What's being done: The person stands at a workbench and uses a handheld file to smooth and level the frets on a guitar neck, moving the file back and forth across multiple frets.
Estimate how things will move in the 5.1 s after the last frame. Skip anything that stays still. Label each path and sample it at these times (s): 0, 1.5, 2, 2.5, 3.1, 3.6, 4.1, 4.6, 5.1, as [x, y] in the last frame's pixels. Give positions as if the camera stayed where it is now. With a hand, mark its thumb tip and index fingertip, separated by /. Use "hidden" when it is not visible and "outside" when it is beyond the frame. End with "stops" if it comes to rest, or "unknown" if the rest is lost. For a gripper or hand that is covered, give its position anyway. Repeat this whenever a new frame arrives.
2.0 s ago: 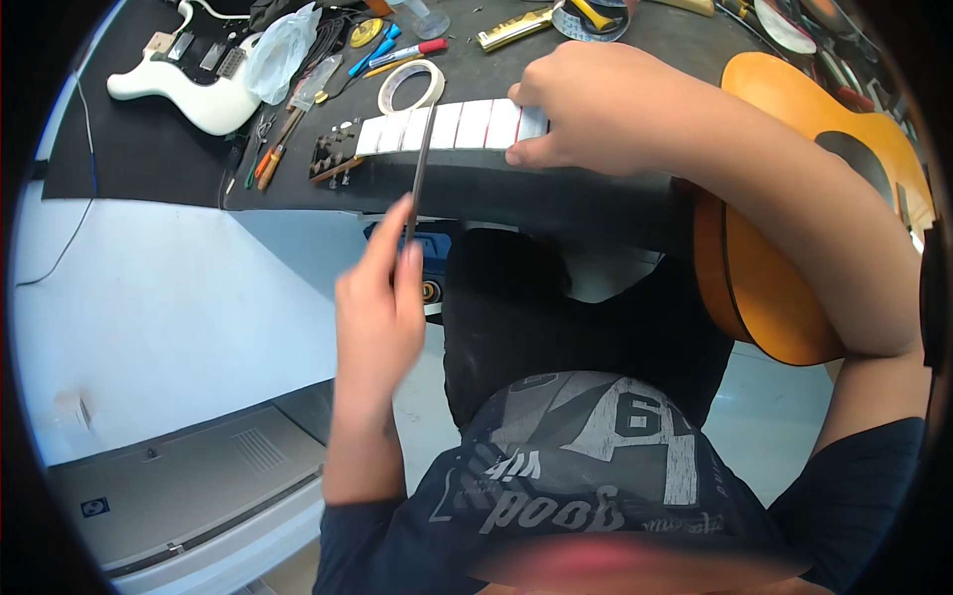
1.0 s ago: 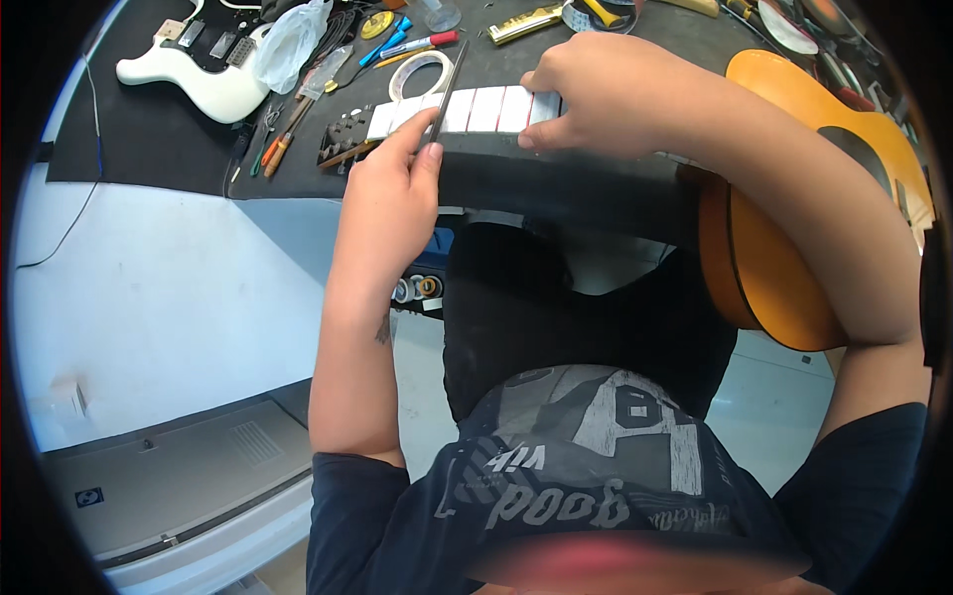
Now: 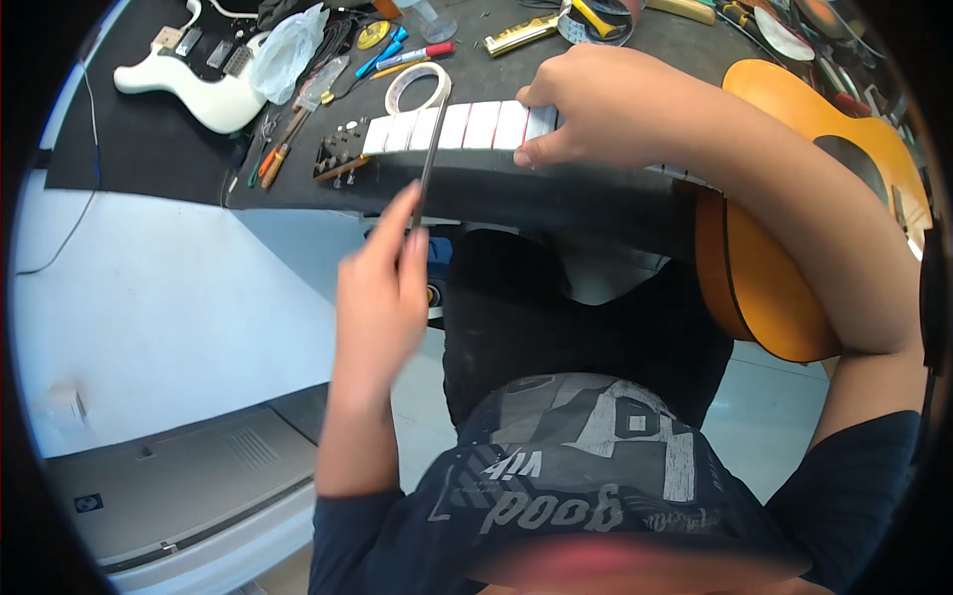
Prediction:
metal file with wooden handle: [426, 173] [419, 205] [429, 167] [429, 140] [442, 127] [434, 152] [426, 185] [420, 200] [413, 209]
left hand: [420, 236]/[415, 190] [409, 285]/[405, 231] [415, 244]/[415, 191] [416, 202]/[417, 144] [430, 181]/[433, 132] [423, 221]/[423, 174] [412, 267]/[413, 222] [405, 282]/[405, 227] [401, 285]/[401, 235]

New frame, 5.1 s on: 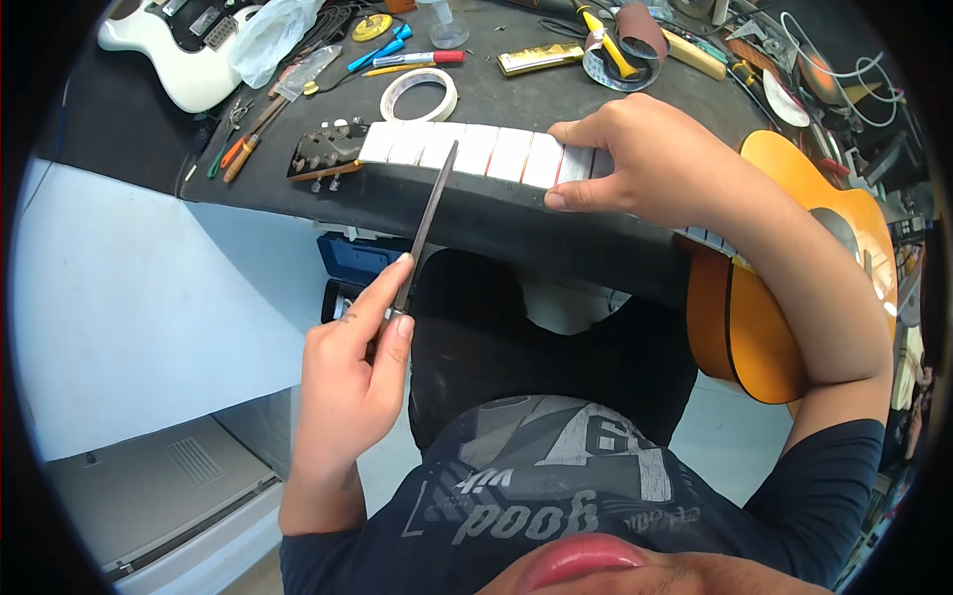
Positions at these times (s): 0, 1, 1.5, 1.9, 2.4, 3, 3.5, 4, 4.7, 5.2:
metal file with wooden handle: [426, 223] [427, 230] [433, 220] [427, 259] [429, 239] [460, 152] [462, 139] [461, 164] [448, 165] [424, 233]
left hand: [404, 306]/[408, 250] [411, 328]/[409, 269] [413, 310]/[413, 248] [408, 349]/[406, 291] [412, 331]/[416, 275] [438, 209]/[444, 164] [443, 193]/[445, 153] [435, 243]/[437, 195] [426, 225]/[432, 175] [407, 344]/[405, 286]

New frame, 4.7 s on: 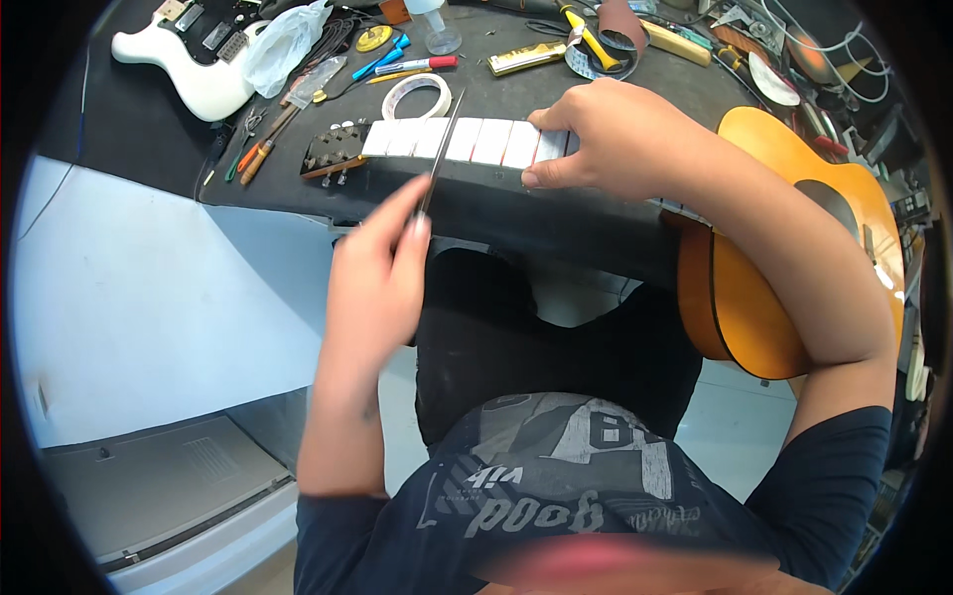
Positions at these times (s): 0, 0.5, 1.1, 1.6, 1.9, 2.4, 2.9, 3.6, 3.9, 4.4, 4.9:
metal file with wooden handle: [438, 162] [415, 223] [467, 146] [461, 176] [465, 126] [468, 123] [472, 131] [442, 209] [465, 170] [449, 201] [443, 217]
left hand: [419, 217]/[425, 173] [401, 325]/[398, 271] [447, 208]/[447, 166] [434, 260]/[441, 206] [448, 161]/[452, 124] [447, 168]/[452, 128] [449, 194]/[454, 145] [423, 306]/[425, 251] [441, 246]/[445, 194] [426, 282]/[433, 225] [419, 311]/[425, 253]
right hand: [536, 177]/[552, 119] [539, 172]/[550, 115] [538, 167]/[562, 135] [540, 166]/[559, 134] [527, 167]/[546, 129] [530, 168]/[549, 133] [534, 170]/[551, 129] [525, 166]/[546, 132] [542, 162]/[557, 125] [538, 170]/[557, 134] [529, 171]/[546, 125]

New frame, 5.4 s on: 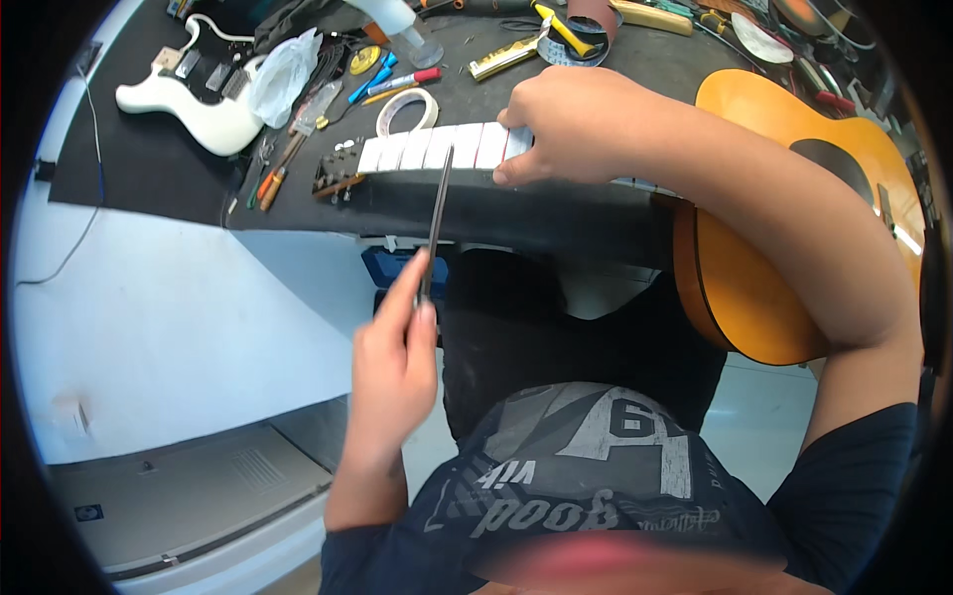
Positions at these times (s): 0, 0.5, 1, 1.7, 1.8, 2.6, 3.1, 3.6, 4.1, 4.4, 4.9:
metal file with wooden handle: [436, 222] [446, 179] [456, 139] [437, 232] [451, 177] [446, 190] [454, 159] [456, 141] [419, 215] [449, 222] [444, 222]
left hand: [426, 304]/[422, 250] [430, 244]/[433, 201] [435, 194]/[437, 150] [428, 299]/[425, 248] [438, 248]/[437, 205] [432, 255]/[431, 208] [438, 219]/[439, 171] [445, 182]/[447, 149] [412, 303]/[406, 249] [437, 304]/[431, 247] [432, 316]/[425, 256]

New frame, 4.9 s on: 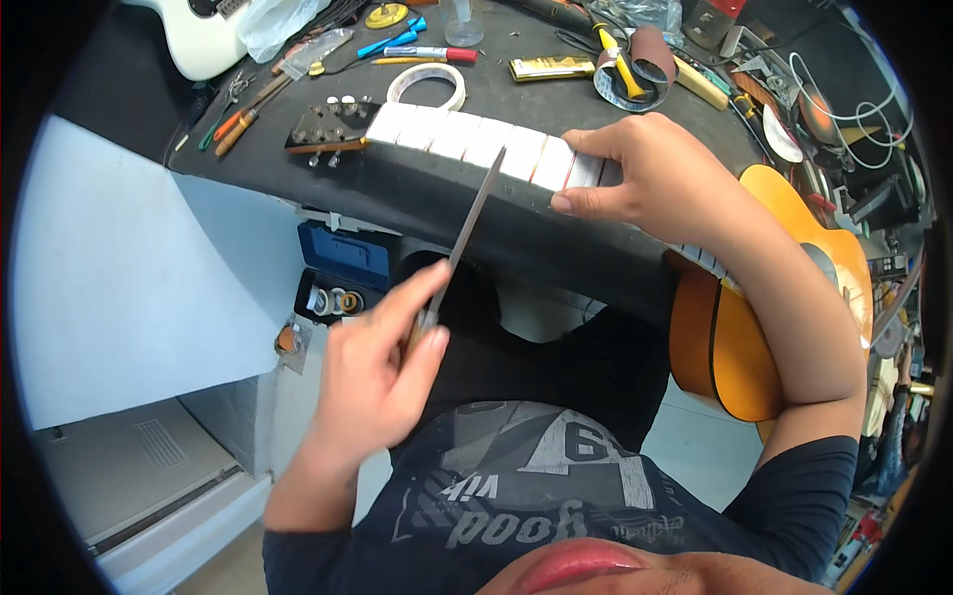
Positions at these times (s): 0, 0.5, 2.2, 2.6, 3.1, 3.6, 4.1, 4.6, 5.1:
metal file with wooden handle: [468, 229] [477, 212] [481, 192] [481, 200] [499, 165] [510, 140] [512, 139] [508, 156] [491, 195]
left hand: [432, 334]/[437, 264] [439, 316]/[449, 246] [454, 279]/[459, 225] [451, 282]/[458, 227] [478, 225]/[479, 174] [484, 196]/[491, 146] [489, 194]/[492, 152] [483, 227]/[487, 177] [454, 286]/[465, 227]
right hand: [563, 198]/[580, 155] [565, 201]/[577, 159] [541, 177]/[585, 159] [539, 185]/[586, 162] [543, 175]/[594, 168] stops

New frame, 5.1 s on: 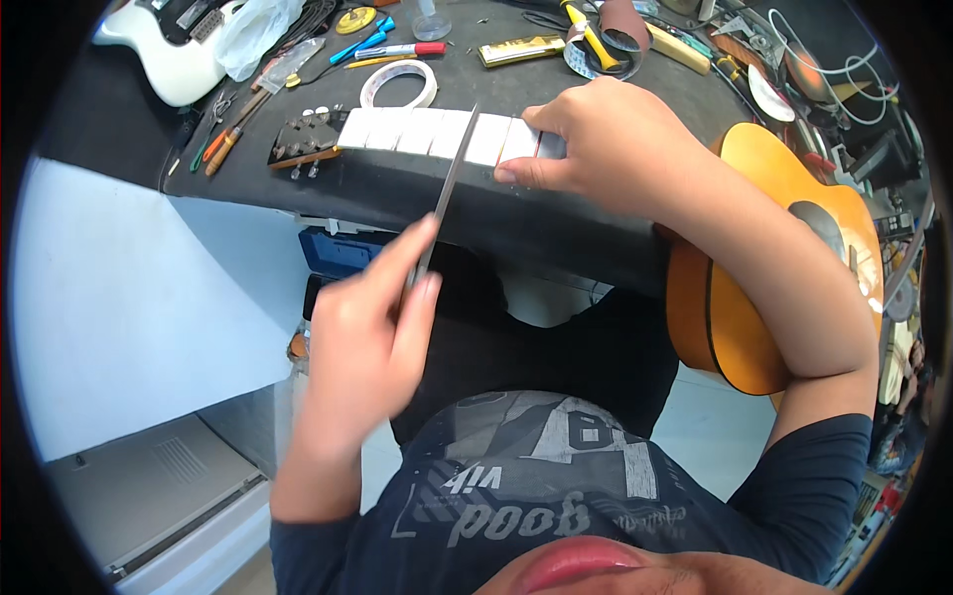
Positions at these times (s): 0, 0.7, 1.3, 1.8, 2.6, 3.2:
metal file with wooden handle: [448, 189] [450, 158] [454, 154] [435, 257] [437, 232] [428, 236]
left hand: [423, 285]/[426, 224] [433, 243]/[433, 186] [437, 232]/[441, 172] [427, 370]/[412, 300] [418, 345]/[416, 275] [414, 342]/[413, 274]
right hand: [508, 162]/[563, 142] [501, 167]/[550, 133] [502, 161]/[552, 133] [502, 168]/[545, 125] [501, 162]/[558, 138] [492, 166]/[550, 139]

